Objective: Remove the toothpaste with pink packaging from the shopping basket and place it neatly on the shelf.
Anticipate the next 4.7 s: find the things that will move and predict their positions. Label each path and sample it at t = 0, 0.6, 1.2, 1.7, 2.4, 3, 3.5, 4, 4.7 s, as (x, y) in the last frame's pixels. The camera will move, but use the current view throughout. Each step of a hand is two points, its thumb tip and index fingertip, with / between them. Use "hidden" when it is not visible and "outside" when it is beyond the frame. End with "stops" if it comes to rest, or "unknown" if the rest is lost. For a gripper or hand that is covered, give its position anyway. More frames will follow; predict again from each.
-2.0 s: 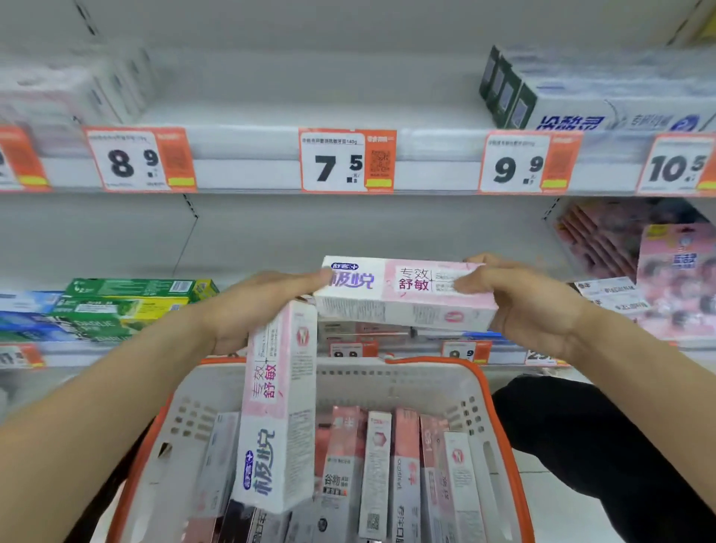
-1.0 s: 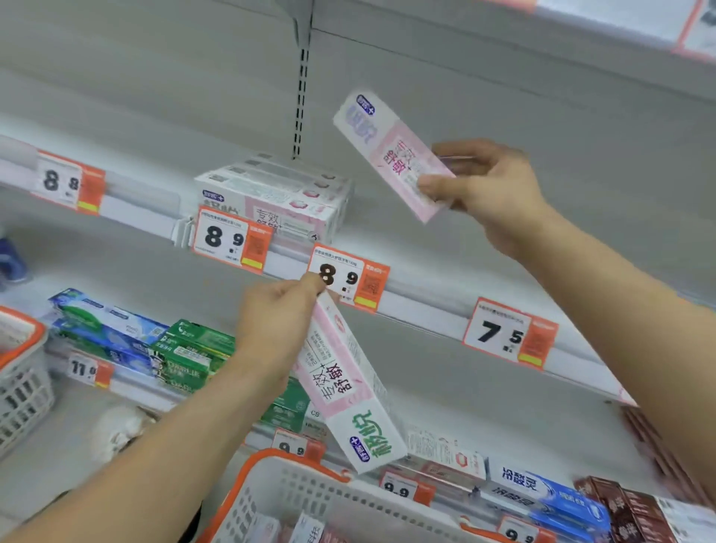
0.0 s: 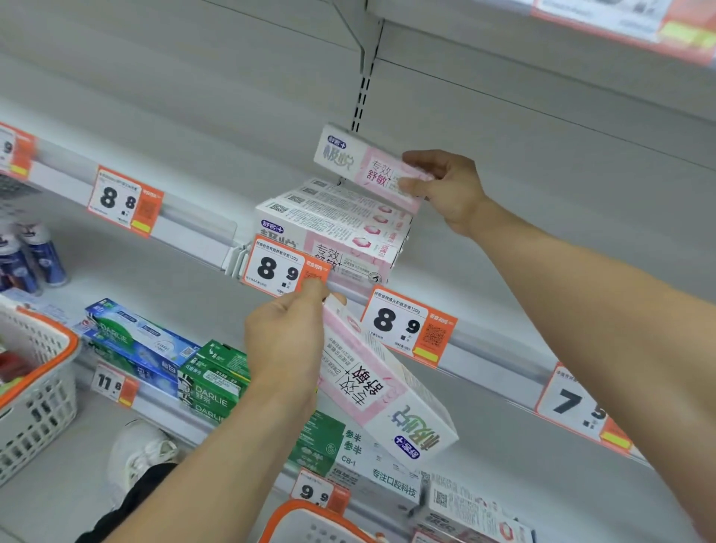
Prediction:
pink and white toothpaste box: (371, 168) (362, 181) (362, 181) (362, 181) (362, 181) (362, 181) (362, 181) hidden hidden
pink and white toothpaste box: (378, 381) (375, 375) (422, 310) (408, 217) (340, 186) (343, 184) (348, 187) (357, 193) (357, 193)
left hand: (323, 284)/(332, 307) (323, 280)/(316, 291) (392, 296)/(346, 228) (409, 262)/(374, 247) (368, 268)/(346, 227) (368, 266)/(345, 223) (369, 269)/(345, 222) (465, 507)/(465, 493) outside
right hand: (400, 191)/(403, 165) (404, 181)/(414, 157) (468, 331)/(437, 279) (401, 250)/(408, 213) (357, 193)/(358, 165) (370, 197)/(365, 158) (373, 202)/(370, 163) (478, 508)/(484, 508) outside

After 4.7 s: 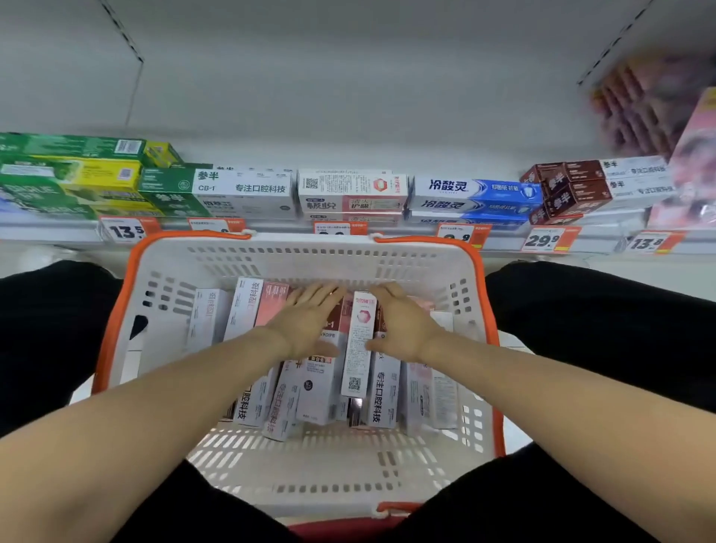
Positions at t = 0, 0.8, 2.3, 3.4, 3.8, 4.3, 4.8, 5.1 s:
pink and white toothpaste box: (444, 375) (444, 375) (442, 243) hidden outside outside stops
pink and white toothpaste box: (359, 345) (356, 393) (351, 314) outside outside outside outside outside
left hand: (343, 351)/(344, 282) (332, 336)/(341, 304) (352, 273)/(352, 250) outside outside outside unknown
right hand: (365, 349)/(366, 291) (347, 354)/(361, 338) (462, 228)/(454, 219) unknown

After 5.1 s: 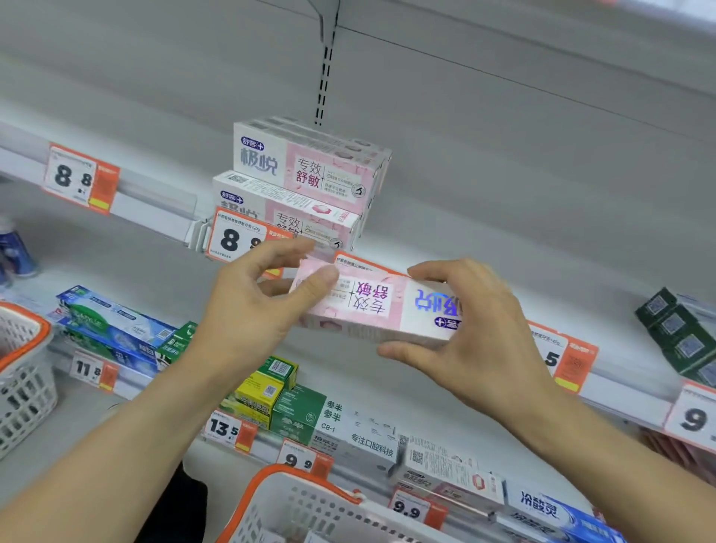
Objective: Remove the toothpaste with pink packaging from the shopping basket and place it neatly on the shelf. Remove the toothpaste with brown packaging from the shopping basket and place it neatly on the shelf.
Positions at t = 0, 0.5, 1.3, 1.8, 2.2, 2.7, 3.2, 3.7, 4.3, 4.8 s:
pink and white toothpaste box: (378, 305) (368, 255) (286, 165) (304, 186) (304, 182) (300, 180) (282, 172) stops
left hand: (330, 273)/(317, 240) (295, 253)/(285, 242) (264, 176)/(190, 125) (261, 180)/(246, 136) (260, 180)/(248, 146) (261, 178)/(247, 150) (325, 346)/(320, 332) outside outside outside
right hand: (378, 351)/(408, 277) (400, 288)/(462, 213) (292, 144)/(307, 147) (320, 233)/(333, 146) (316, 219)/(365, 142) (315, 220)/(357, 146) (375, 411)/(380, 409) outside outside outside

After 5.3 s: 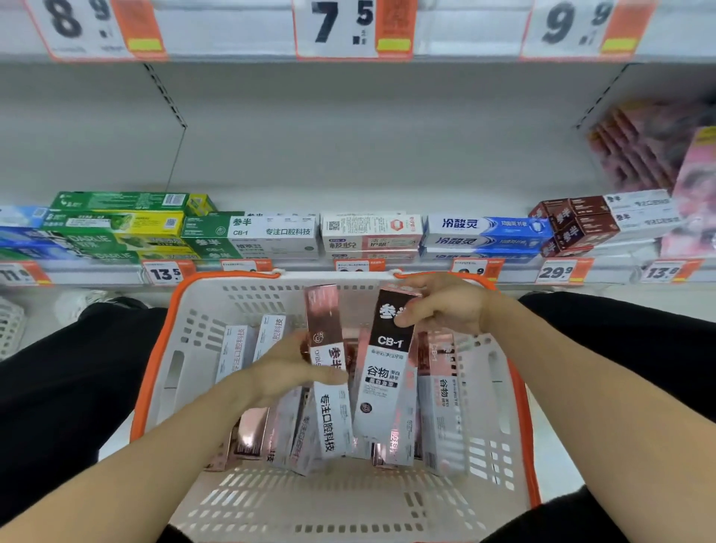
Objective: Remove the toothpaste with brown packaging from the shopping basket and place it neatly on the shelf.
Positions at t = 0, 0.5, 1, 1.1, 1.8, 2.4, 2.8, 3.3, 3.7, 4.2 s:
brown and white CB-1 toothpaste box: (386, 365) (399, 334) (379, 294) (394, 286) (310, 179) outside outside stops
brown and white SP-1 toothpaste box: (329, 372) (336, 330) (325, 288) (324, 278) (155, 112) outside outside outside outside outside
left hand: (349, 383)/(346, 344) (364, 305)/(359, 296) (354, 251)/(354, 243) (353, 245)/(350, 242) (252, 103)/(271, 82) outside/(125, 21) outside/(124, 29) (211, 6)/(208, 3) outside outside
right hand: (397, 326)/(384, 298) (329, 245)/(369, 252) (341, 269)/(348, 183) (334, 259)/(353, 174) (310, 216)/(298, 92) outside outside (292, 81)/(262, 6) outside outside

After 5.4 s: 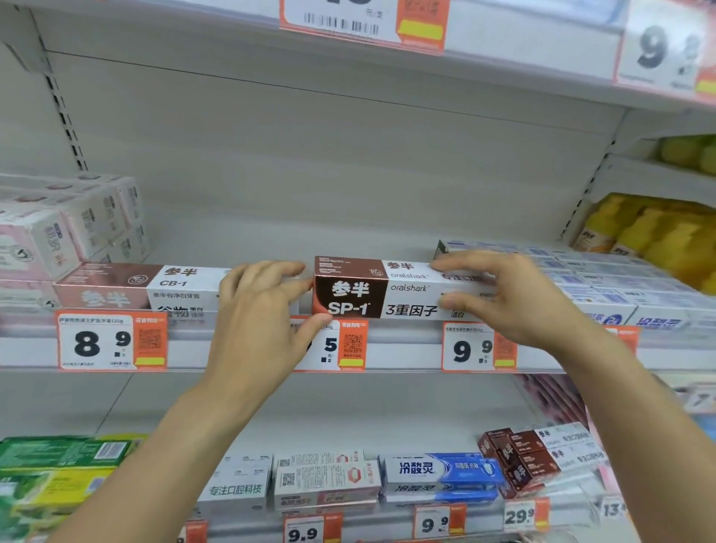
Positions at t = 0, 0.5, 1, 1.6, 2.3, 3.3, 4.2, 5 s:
block of white and blue toothpaste boxes: (593, 286) (593, 286) (599, 293) (567, 291) (558, 288) (558, 291) (539, 293) (542, 289)
left hand: (325, 320)/(310, 279) (309, 311)/(315, 277) (451, 319)/(426, 277) (529, 318)/(486, 260) (547, 322)/(503, 243) (551, 322)/(501, 249) (548, 318)/(532, 254) (492, 316)/(475, 285)
right hand: (442, 299)/(433, 266) (449, 306)/(433, 289) (476, 324)/(501, 263) (665, 344)/(659, 271) (626, 345)/(611, 251) (577, 344)/(569, 258) (632, 329)/(634, 287) (602, 329)/(604, 287)

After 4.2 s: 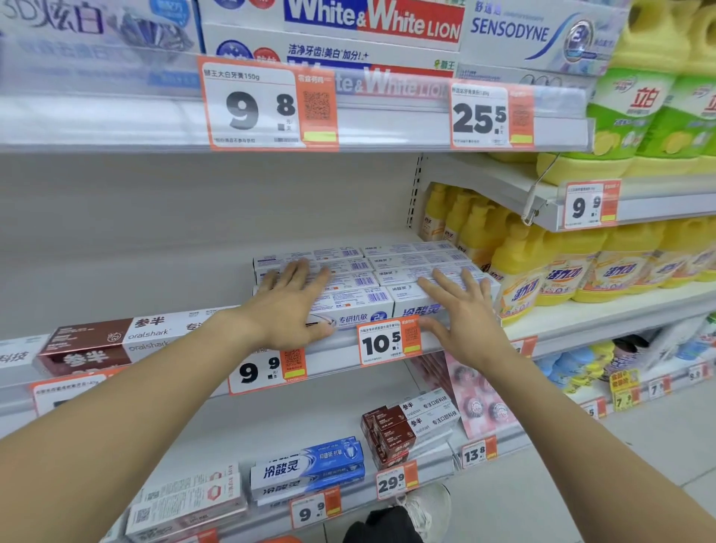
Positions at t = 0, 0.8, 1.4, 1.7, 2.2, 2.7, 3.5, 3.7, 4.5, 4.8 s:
brown and white SP-1 toothpaste box: (132, 339) (132, 339) (138, 337) (161, 336) stops
left hand: (335, 323)/(326, 262) (279, 332)/(276, 301) (273, 329)/(252, 293) (153, 479)/(158, 466) outside outside outside outside outside outside
right hand: (415, 317)/(420, 277) (387, 322)/(396, 281) (360, 320)/(375, 275) (164, 483)/(180, 453) outside outside outside outside outside outside

